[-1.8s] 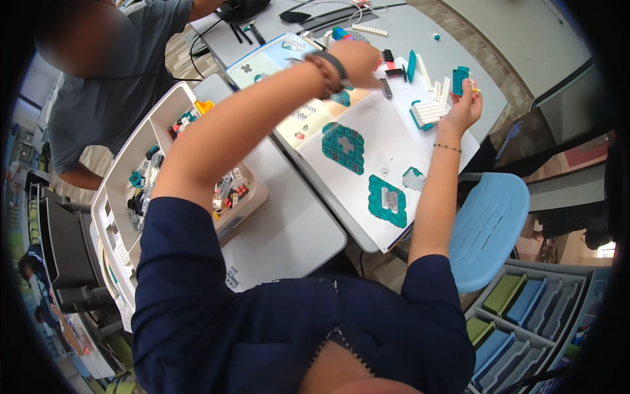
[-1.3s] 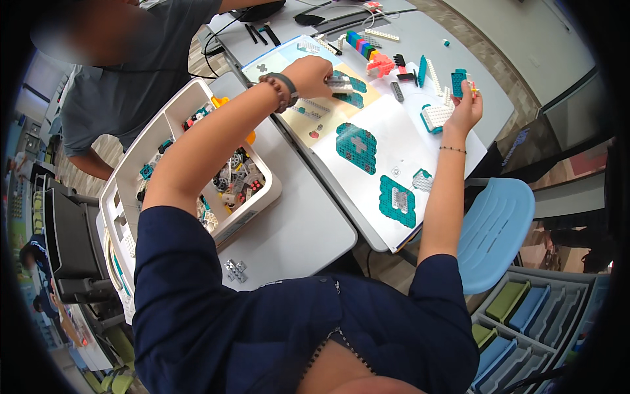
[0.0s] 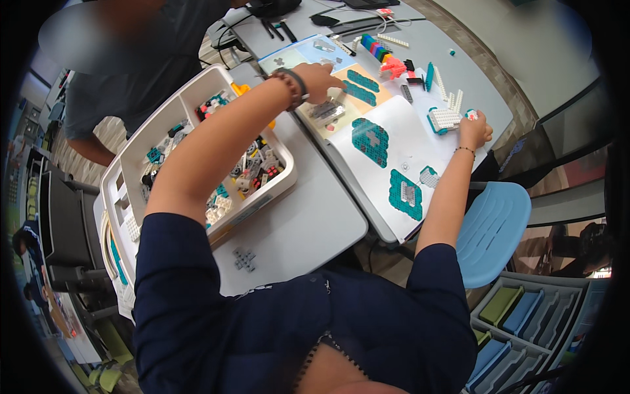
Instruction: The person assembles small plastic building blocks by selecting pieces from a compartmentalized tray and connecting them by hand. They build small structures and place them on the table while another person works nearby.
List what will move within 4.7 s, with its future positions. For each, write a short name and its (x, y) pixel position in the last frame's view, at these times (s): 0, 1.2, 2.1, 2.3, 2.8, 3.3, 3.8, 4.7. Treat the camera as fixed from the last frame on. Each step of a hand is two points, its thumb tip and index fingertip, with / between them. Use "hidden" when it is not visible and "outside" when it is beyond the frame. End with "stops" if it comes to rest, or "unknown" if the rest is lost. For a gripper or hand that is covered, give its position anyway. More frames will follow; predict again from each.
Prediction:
large teal rounded plate: hidden (118, 245) (118, 255) (119, 255) (85, 281) (87, 283) (88, 281) (105, 305)
large teal rounded plate: hidden (115, 250) (115, 250) (115, 250) (115, 250) (125, 239) (102, 245) (311, 55)
left hand: (314, 92)/(343, 86) (130, 258)/(115, 254) (129, 263)/(110, 256) (127, 265)/(110, 258) (85, 296)/(91, 277) (83, 294)/(86, 273) (85, 291)/(87, 273) (106, 321)/(107, 307)
right hand: (468, 120)/(479, 111) (112, 223)/(96, 225) (119, 229)/(117, 215) (120, 228)/(118, 215) (113, 248)/(110, 232) (122, 233)/(120, 216) (92, 237)/(98, 224) (304, 43)/(313, 38)

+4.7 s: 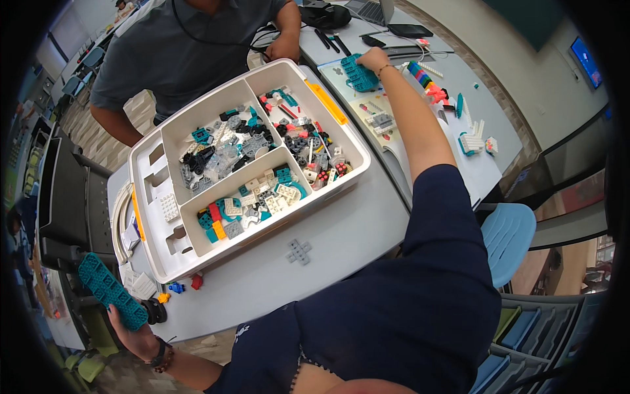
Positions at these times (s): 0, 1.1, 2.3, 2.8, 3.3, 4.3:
large teal rounded plate: (111, 290) (157, 264) (192, 246) (203, 253) (199, 262) (206, 250)
small red block: hidden hidden hidden hidden (298, 134) (349, 98)
left hand: (110, 308)/(113, 293) (163, 290)/(149, 259) (196, 271)/(179, 240) (204, 276)/(186, 242) (199, 282)/(179, 252) (208, 277)/(192, 236)
right hand: (357, 60)/(364, 57) (361, 101)/(358, 95) (320, 168)/(318, 165) (344, 142)/(334, 147) (329, 125)/(310, 134) (354, 99)/(358, 99)

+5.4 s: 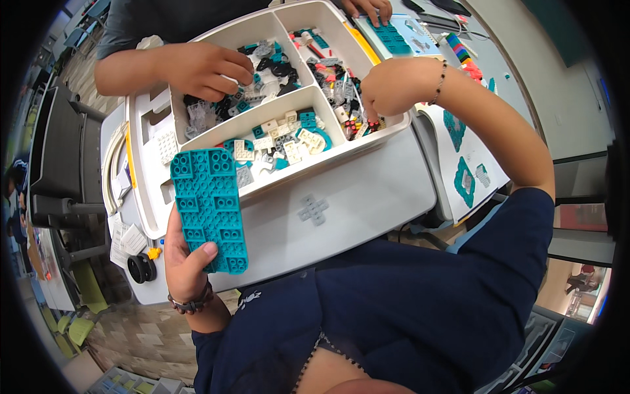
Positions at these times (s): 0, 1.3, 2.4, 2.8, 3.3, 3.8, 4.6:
large teal rounded plate: (210, 209) (250, 189) (275, 118) (261, 105) (271, 104) (286, 110) (251, 103)
small black and red block: hidden (375, 129) (332, 112) (331, 116) (327, 124) (322, 118) (309, 139)
left hand: (210, 246)/(192, 190) (249, 229)/(231, 159) (284, 159)/(261, 96) (270, 147)/(244, 89) (286, 141)/(250, 80) (298, 150)/(269, 84) (270, 145)/(230, 88)
right hand: (393, 105)/(381, 115) (385, 124)/(358, 110) (350, 117)/(339, 100) (331, 136)/(336, 108) (335, 136)/(326, 112) (331, 129)/(324, 104) (314, 157)/(312, 142)

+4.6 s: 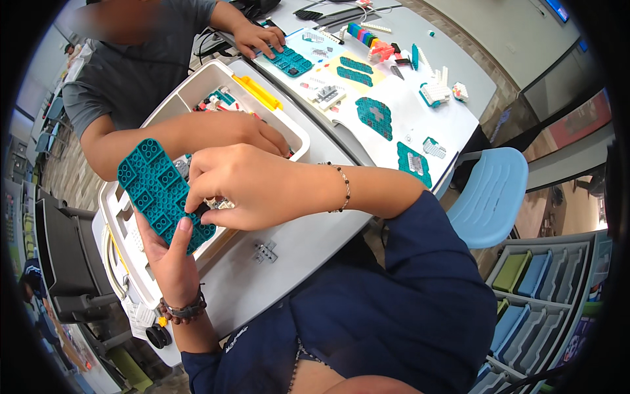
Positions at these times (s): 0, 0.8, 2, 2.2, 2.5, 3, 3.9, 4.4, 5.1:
large teal rounded plate: (164, 194) (152, 200) (151, 205) (158, 220) (155, 255) (157, 264) (195, 238) (194, 244) (208, 237)
small black and red block: (200, 210) (184, 213) (176, 222) (179, 236) (175, 273) (180, 279) (230, 259) (229, 259) (242, 248)
left hand: (185, 221)/(151, 187) (183, 218)/(139, 195) (167, 226)/(145, 197) (169, 239)/(149, 213) (167, 274)/(150, 250) (171, 280)/(152, 256) (220, 262)/(178, 232) (224, 262)/(177, 241) (234, 256)/(198, 227)
right hand: (210, 220)/(201, 212) (196, 216)/(196, 202) (330, 60)/(330, 59) (368, 69)/(363, 69) (389, 76)/(375, 82) (368, 63)/(358, 68) (256, 257)/(247, 237) (239, 265)/(237, 250) (247, 253)/(243, 235)

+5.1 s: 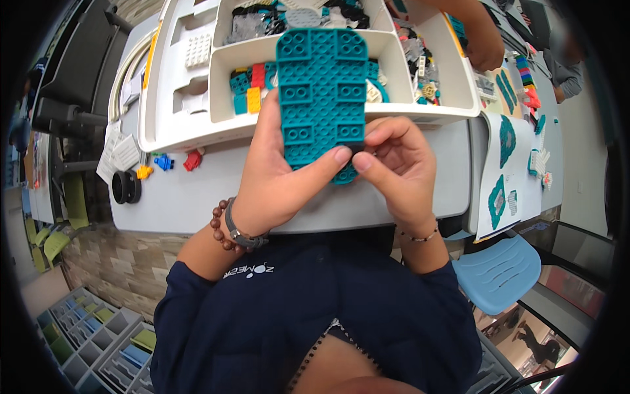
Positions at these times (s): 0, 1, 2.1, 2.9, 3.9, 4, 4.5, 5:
large teal rounded plate: (322, 103) (291, 110) (276, 135) (282, 109) (302, 116) (310, 124) (332, 142) (337, 135)
small black and red block: (355, 151) (341, 175) (338, 178) (320, 167) (344, 164) (343, 175) (349, 196) (352, 176)
small black and red block: hidden hidden hidden hidden (441, 76) (438, 99) (386, 121) (376, 124)
left hand: (344, 153)/(312, 84) (320, 163)/(264, 90) (305, 176)/(245, 111) (307, 162)/(267, 99) (314, 140)/(297, 84) (320, 146)/(306, 89) (342, 166)/(329, 101) (343, 167)/(328, 119)
right hand: (357, 162)/(371, 138) (349, 169)/(346, 128) (341, 180)/(336, 161) (467, 88)/(465, 76) (445, 84)/(442, 72) (444, 103)/(440, 84) (398, 130)/(392, 119) (383, 133)/(392, 115)

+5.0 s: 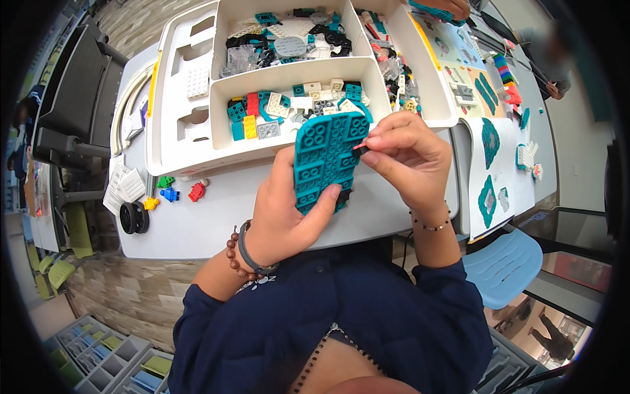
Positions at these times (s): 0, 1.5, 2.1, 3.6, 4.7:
large teal rounded plate: (327, 162) (347, 157) (508, 112) (498, 81) (490, 90)
small black and red block: (344, 196) (374, 196) hidden hidden hidden
small black and red block: (360, 149) (374, 129) hidden hidden hidden
left hand: (335, 189)/(318, 148) (344, 183)/(330, 128) (309, 209)/(307, 152) (298, 204)/(302, 170) (303, 203)/(309, 174)
right hand: (368, 156)/(373, 139) (384, 132)/(371, 139) (517, 98)/(509, 100) (502, 66)/(497, 69) (497, 76)/(495, 79)

